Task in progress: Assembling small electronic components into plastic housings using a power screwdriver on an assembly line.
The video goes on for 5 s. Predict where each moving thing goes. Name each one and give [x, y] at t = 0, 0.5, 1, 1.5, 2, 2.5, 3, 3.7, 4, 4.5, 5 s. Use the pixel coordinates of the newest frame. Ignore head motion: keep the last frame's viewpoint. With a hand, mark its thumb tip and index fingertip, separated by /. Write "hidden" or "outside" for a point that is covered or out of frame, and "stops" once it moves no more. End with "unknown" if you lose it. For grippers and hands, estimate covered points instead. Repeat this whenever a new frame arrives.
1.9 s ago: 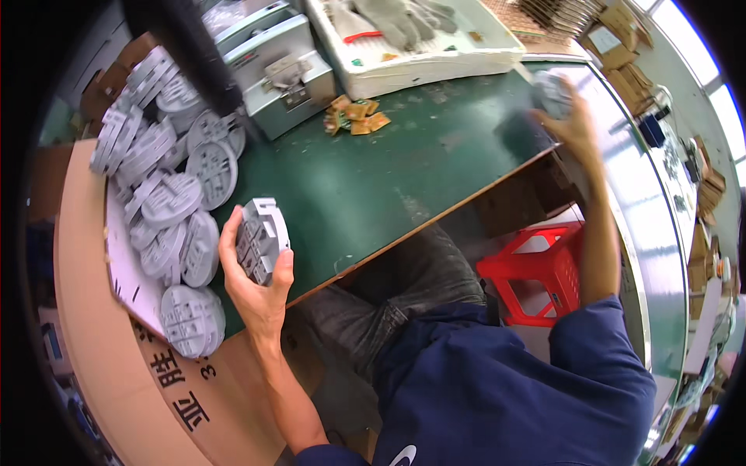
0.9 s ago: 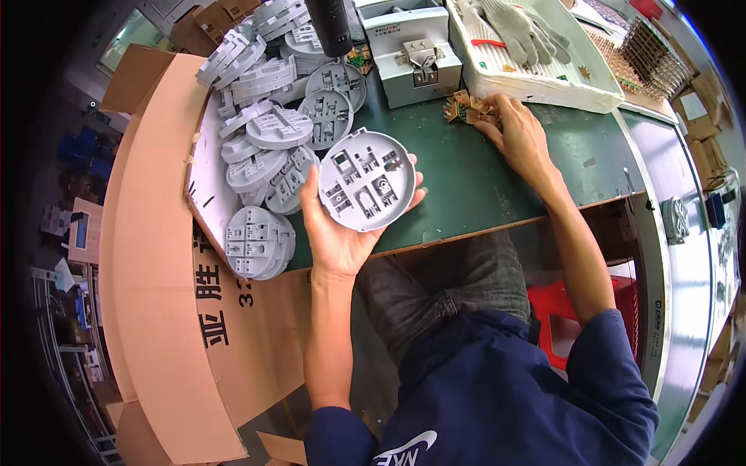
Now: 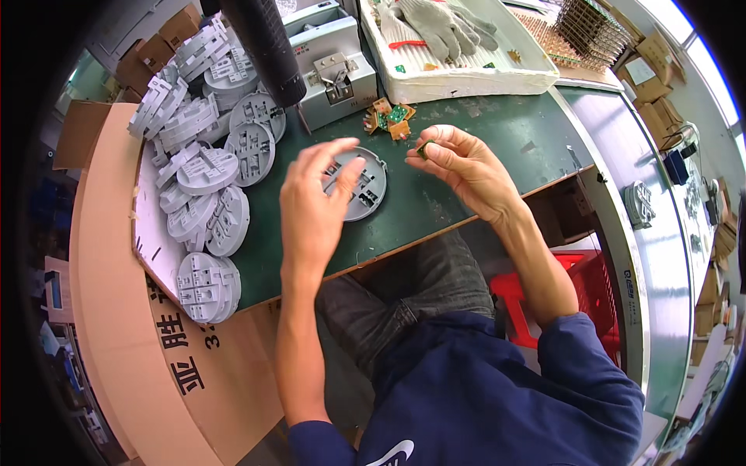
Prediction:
small green and brown circuit board: [424, 149] [387, 179] [369, 175] [388, 190] [391, 191] [392, 190] [381, 194] [339, 158] [332, 162] stops
left hand: [362, 164]/[347, 142] [390, 190]/[374, 166] [375, 186]/[360, 171] [374, 204]/[369, 185] [369, 202]/[365, 187] [374, 204]/[368, 192] [379, 212]/[367, 203] [383, 209]/[303, 170] [379, 203]/[306, 164] [380, 204]/[326, 170] [381, 206]/[324, 169]
right hand: [433, 146]/[421, 136] [395, 178]/[388, 163] [388, 198]/[377, 160] [397, 200]/[381, 174] [394, 207]/[380, 179] [391, 208]/[378, 178] [382, 210]/[372, 182] [353, 164]/[336, 144] [346, 165]/[328, 149] [352, 167]/[342, 160] [202, 8]/[227, 14]

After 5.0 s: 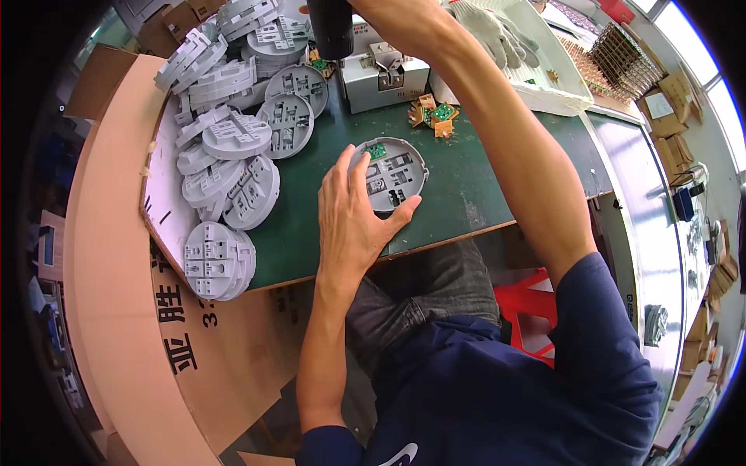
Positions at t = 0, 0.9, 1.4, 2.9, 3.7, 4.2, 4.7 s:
round gray plastic housing: [388, 175] [388, 175] [387, 175] [383, 178] [381, 176] [421, 132] [543, 128]
round gray plastic housing: [237, 135] [237, 135] [237, 135] [237, 135] [240, 135] [217, 102] [214, 121]
black power screwdriver: [331, 26] [395, 18] [405, 53] [369, 44] [318, 22] stops
right hand: outside outside [359, 1]/outside [327, 39]/[337, 36] [381, 210]/[367, 160] [433, 134]/[431, 118] [562, 122]/[551, 113]

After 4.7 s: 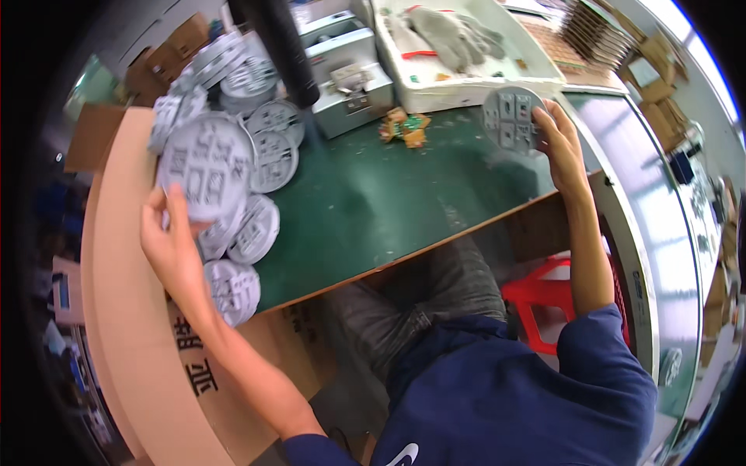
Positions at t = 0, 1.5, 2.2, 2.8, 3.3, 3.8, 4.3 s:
round gray plastic housing: [514, 120] [499, 142] stops
round gray plastic housing: [206, 167] [379, 205] stops
small green and brown circuit board: hidden [412, 139] [387, 184] [401, 200] [408, 196] [392, 178] [364, 180]
left hand: [173, 186]/[173, 183] [346, 193]/[339, 180] [375, 197]/[368, 176] [389, 215]/[383, 200] [386, 213]/[378, 199] [385, 211]/[363, 188] [415, 226]/[346, 183]
right hand: [536, 110]/[526, 102] [414, 145]/[413, 134] [402, 193]/[381, 177] [408, 214]/[387, 185] [408, 214]/[390, 187] [399, 195]/[385, 174] [378, 185]/[361, 167]

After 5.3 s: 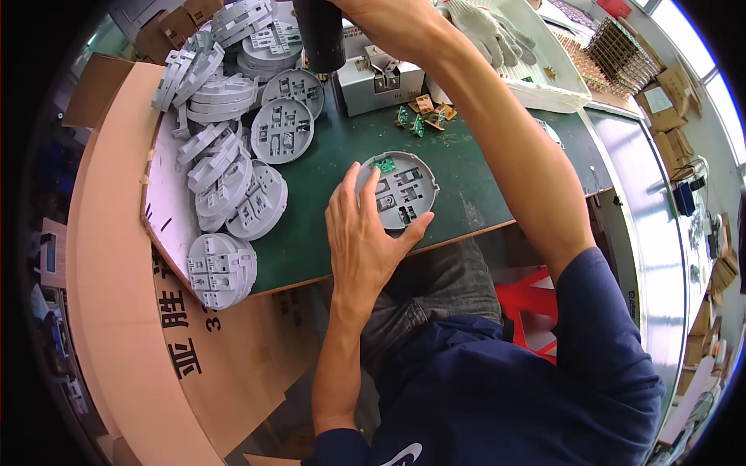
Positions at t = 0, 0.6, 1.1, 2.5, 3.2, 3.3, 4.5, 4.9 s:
round gray plastic housing: [549, 135] [549, 135] [549, 135] [549, 135] [549, 135] [549, 135] [537, 141] [633, 168]
round gray plastic housing: [396, 190] [396, 190] [396, 189] [393, 190] [387, 193] [400, 188] [545, 133] [636, 164]
round gray plastic housing: [218, 270] [218, 270] [218, 270] [218, 270] [217, 270] [221, 262] [197, 277] [271, 242]
black power screwdriver: [321, 33] [384, 22] [400, 72] [349, 45] [305, 9] stops
right hand: outside outside [357, 38]/[350, 10] outside [407, 237]/[381, 178] [419, 223]/[395, 177] [514, 153]/[544, 106] [614, 164]/[636, 151]

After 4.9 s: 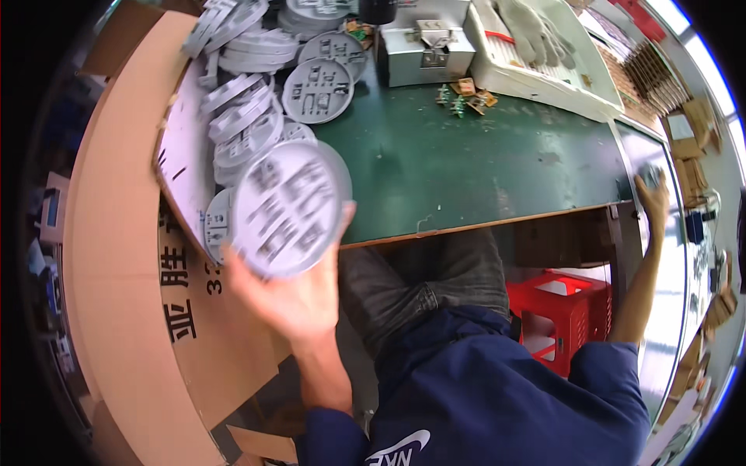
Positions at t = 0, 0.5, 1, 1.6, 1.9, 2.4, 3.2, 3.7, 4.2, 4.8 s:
round gray plastic housing: [648, 181] [652, 316] stops
round gray plastic housing: [652, 177] [687, 276] stops
round gray plastic housing: [288, 209] [369, 168] [401, 177] [434, 174] [416, 170] stops
small green and brown circuit board: hidden hidden [472, 101] [476, 99] [465, 105] [466, 119] [486, 109] [489, 119] [489, 144] [485, 151]
left hand: [210, 258]/[243, 193] [336, 160]/[358, 149] [397, 145]/[381, 135] [458, 169]/[427, 118] [443, 197]/[397, 130] [464, 118]/[454, 111] [486, 115]/[477, 111] [487, 131]/[477, 110] [475, 148]/[476, 132] [462, 158]/[467, 143]
right hand: [629, 175]/[651, 165] [584, 129]/[588, 102] [467, 120]/[470, 88] [478, 109]/[474, 86] [478, 105]/[467, 97] [474, 124]/[461, 104] [491, 120]/[480, 89] [486, 143]/[485, 101] [482, 158]/[471, 124] [476, 166]/[465, 128]

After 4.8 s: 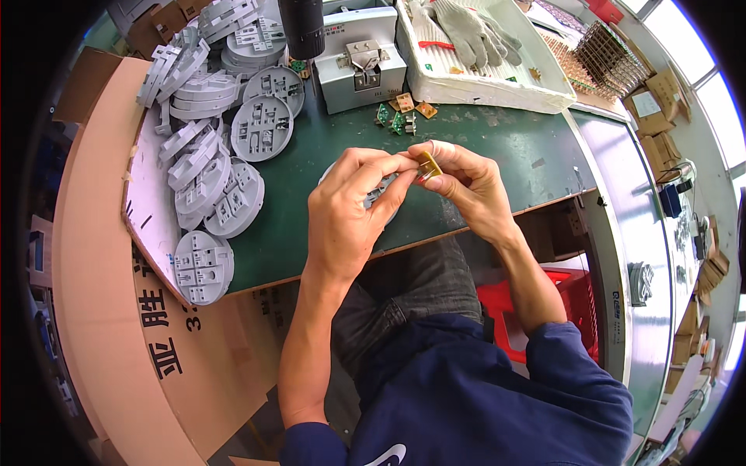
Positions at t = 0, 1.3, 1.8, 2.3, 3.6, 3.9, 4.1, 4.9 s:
small green and brown circuit board: [428, 167] [351, 169] [351, 167] [349, 168] [355, 163] stops
black power screwdriver: [302, 27] [302, 27] [302, 27] [302, 27] [362, 27] [363, 71] [355, 77] [352, 85]
left hand: [405, 176]/[408, 161] [394, 216]/[339, 175] [395, 217]/[340, 173] [395, 215]/[340, 171] [399, 217]/[341, 171] stops
right hand: [421, 182]/[408, 145] [375, 174]/[354, 152] [379, 175]/[363, 162] [386, 179]/[363, 164] outside [319, 31]/outside [308, 47]/[315, 11] [311, 55]/[317, 30]

